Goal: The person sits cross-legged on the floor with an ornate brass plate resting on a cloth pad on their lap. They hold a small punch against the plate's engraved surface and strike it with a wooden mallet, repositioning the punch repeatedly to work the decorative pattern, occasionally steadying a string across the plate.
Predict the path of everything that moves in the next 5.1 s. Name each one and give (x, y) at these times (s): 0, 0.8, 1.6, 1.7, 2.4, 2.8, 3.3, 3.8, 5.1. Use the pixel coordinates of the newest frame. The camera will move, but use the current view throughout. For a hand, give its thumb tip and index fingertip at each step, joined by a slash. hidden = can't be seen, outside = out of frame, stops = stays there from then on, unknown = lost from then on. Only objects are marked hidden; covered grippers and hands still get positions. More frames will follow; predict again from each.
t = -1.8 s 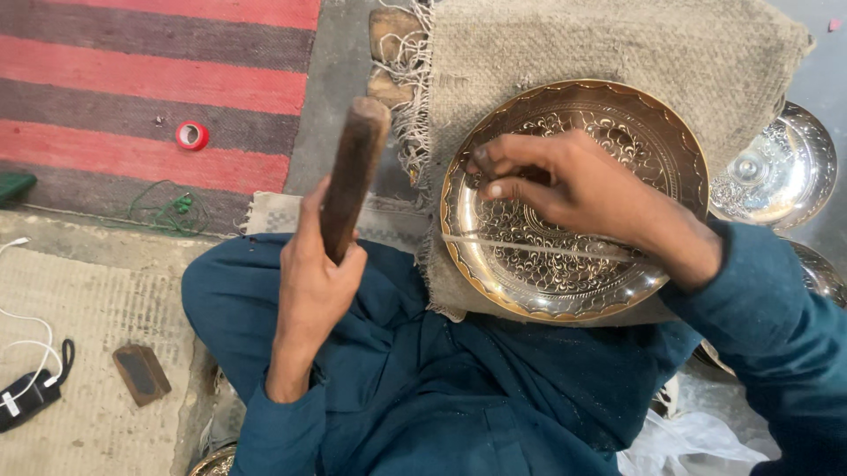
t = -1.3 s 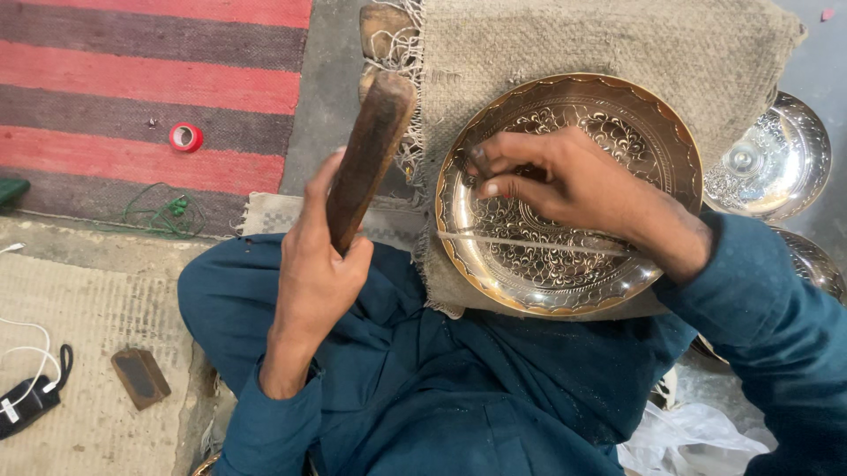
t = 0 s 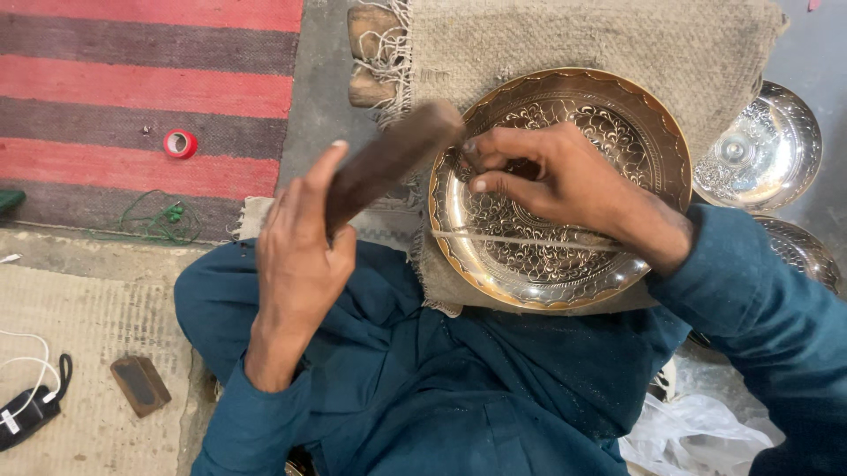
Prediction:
dark wooden mallet stick: (368, 178) (365, 177) (367, 176) (332, 165) (335, 199) (347, 223) (345, 166) (331, 193) (337, 139)
small metal punch: (472, 156) (472, 155) (471, 159) (469, 159) (514, 130) (476, 147) (474, 148) (471, 139) (464, 142)
left hand: (338, 222)/(337, 140) (341, 216)/(332, 144) (334, 211)/(337, 144) (341, 210)/(329, 139) (338, 244)/(317, 181) (362, 279)/(342, 221) (342, 232)/(312, 142) (304, 221)/(320, 149) (323, 204)/(296, 123)
right hand: (483, 187)/(473, 166) (481, 183)/(471, 167) (479, 185)/(469, 173) (482, 185)/(469, 172) (508, 154)/(503, 147) (484, 174)/(475, 164) (478, 176)/(471, 163) (475, 161)/(466, 151) (469, 172)/(461, 151)

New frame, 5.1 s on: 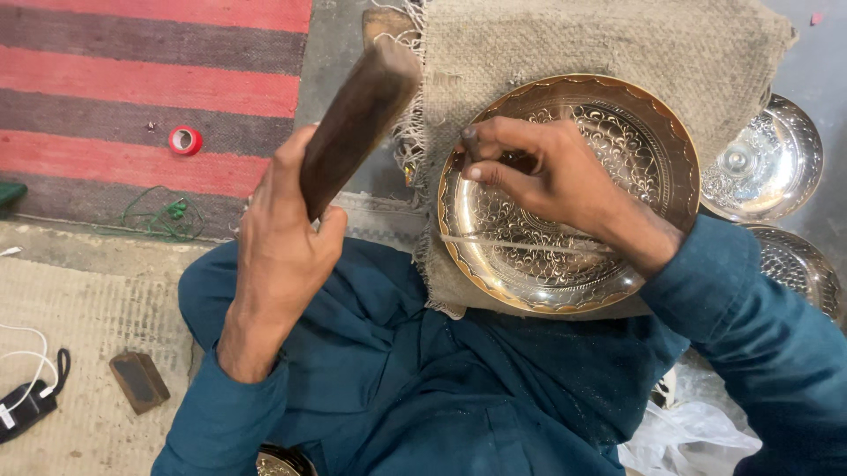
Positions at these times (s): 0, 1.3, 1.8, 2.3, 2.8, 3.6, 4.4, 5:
dark wooden mallet stick: (347, 139) (360, 170) (334, 179) (359, 201) (361, 191) (369, 190) (369, 184) (334, 164)
small metal punch: (471, 145) (470, 147) (467, 148) (476, 164) (480, 164) (477, 163) (473, 164) (471, 167)
left hand: (330, 203)/(307, 121) (318, 207)/(336, 136) (308, 209)/(320, 139) (360, 264)/(341, 189) (330, 237)/(331, 162) (335, 228)/(343, 155) (339, 214)/(327, 145) (343, 210)/(313, 137)
right hand: (475, 175)/(468, 154) (474, 176)/(467, 167) (473, 176)/(459, 161) (481, 194)/(468, 163) (485, 192)/(482, 173) (487, 189)/(480, 175) (482, 194)/(469, 176) (479, 196)/(462, 169)

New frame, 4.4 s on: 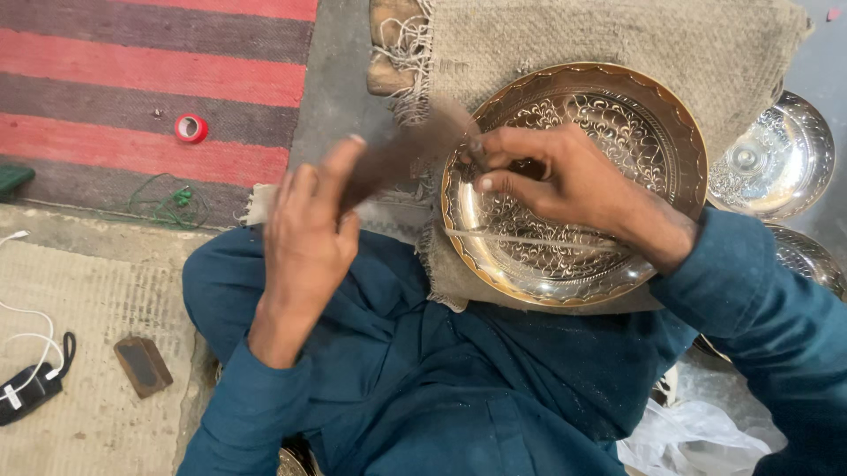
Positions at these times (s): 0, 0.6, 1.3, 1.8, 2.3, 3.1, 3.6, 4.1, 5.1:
dark wooden mallet stick: (373, 172) (338, 150) (369, 166) (353, 152) (335, 168) (357, 389) (389, 421) (389, 421) (392, 399)
small metal punch: (478, 156) (476, 158) (476, 156) (473, 151) (461, 161) (550, 86) (638, 99) (623, 266) (598, 140)
left hand: (343, 203)/(332, 133) (346, 199)/(318, 125) (329, 199)/(341, 129) (350, 211)/(330, 131) (330, 212)/(309, 140) (350, 424)/(349, 378) (379, 298)/(381, 265) (439, 175)/(432, 164) (385, 432)/(373, 390)
right hand: (487, 186)/(474, 168) (484, 188)/(467, 160) (479, 185)/(469, 172) (482, 182)/(471, 159) (471, 188)/(451, 172) (551, 86)/(567, 79) (620, 103)/(639, 131) (617, 283)/(609, 262) (603, 153)/(598, 142)

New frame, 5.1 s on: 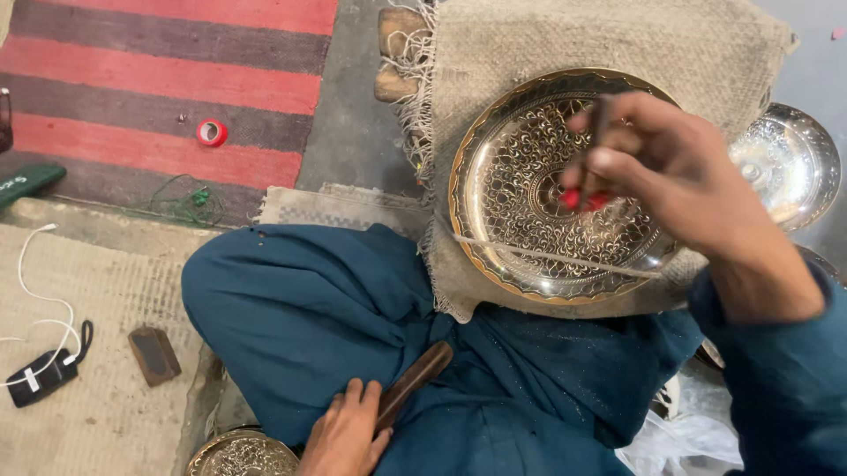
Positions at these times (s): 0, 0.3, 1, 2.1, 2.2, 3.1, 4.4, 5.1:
dark wooden mallet stick: (392, 399) (349, 381) (381, 234) (368, 169) (394, 186) (381, 165) (389, 164) (382, 142)
small metal punch: (594, 148) (526, 126) (497, 146) (482, 157) (484, 158) (493, 149) stops
left hand: (384, 434)/(374, 391) (350, 405)/(351, 365) (393, 293)/(375, 244) (372, 229)/(346, 155) (366, 234)/(373, 163) (372, 228)/(361, 148) (358, 207)/(371, 137) (373, 204)/(359, 129)
right hand: (599, 161)/(594, 150) (523, 149)/(521, 129) (508, 173)/(493, 152) (489, 185)/(471, 163) (489, 187)/(473, 169) (502, 178)/(492, 154) (502, 170)/(489, 156) (499, 170)/(486, 151)

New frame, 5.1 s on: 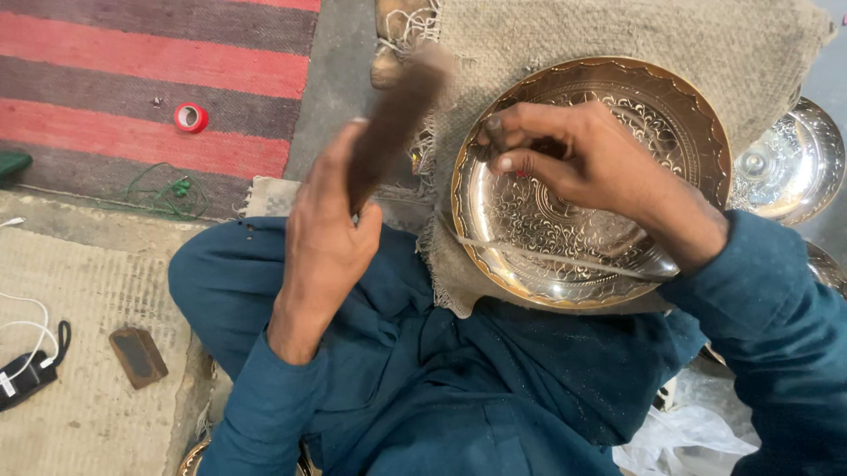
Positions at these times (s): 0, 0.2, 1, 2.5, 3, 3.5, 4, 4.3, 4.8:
dark wooden mallet stick: (384, 139) (379, 138) (374, 154) (377, 137) (371, 148) (375, 123) (366, 145) (374, 121) (373, 148)
left hand: (369, 199)/(354, 120) (364, 194)/(349, 114) (355, 207)/(348, 130) (354, 197)/(344, 103) (344, 211)/(341, 121) (352, 190)/(339, 87) (328, 175)/(349, 95) (350, 188)/(338, 101) (332, 184)/(351, 109)

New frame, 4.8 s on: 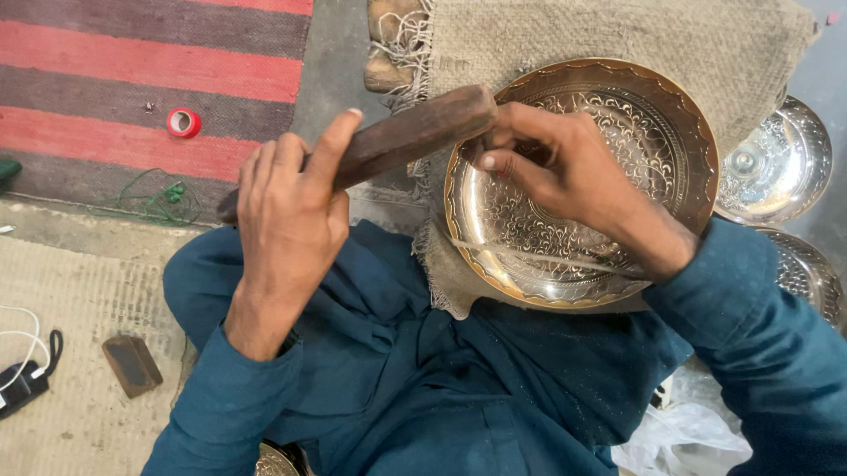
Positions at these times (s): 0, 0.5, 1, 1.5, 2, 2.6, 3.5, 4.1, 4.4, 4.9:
dark wooden mallet stick: (368, 151) (350, 122) (367, 154) (326, 151) (374, 200) (356, 149) (373, 178) (379, 171) (371, 166) (356, 148)
small metal punch: (487, 139) (482, 136) (481, 141) (497, 135) (491, 150) (486, 149) (485, 153) stops
left hand: (327, 187)/(345, 112) (341, 181)/(320, 104) (327, 190)/(346, 116) (332, 214)/(302, 139) (371, 264)/(352, 191) (354, 228)/(326, 140) (335, 214)/(352, 145) (344, 210)/(355, 141) (339, 204)/(345, 131) (349, 199)/(328, 123)
right hand: (487, 163)/(477, 148) (487, 169)/(474, 143) (485, 168)/(477, 155) (500, 161)/(496, 153) (497, 175)/(485, 152) (493, 179)/(485, 151) (489, 184)/(483, 167) (492, 182)/(485, 175) (490, 183)/(471, 160) (489, 185)/(473, 162)

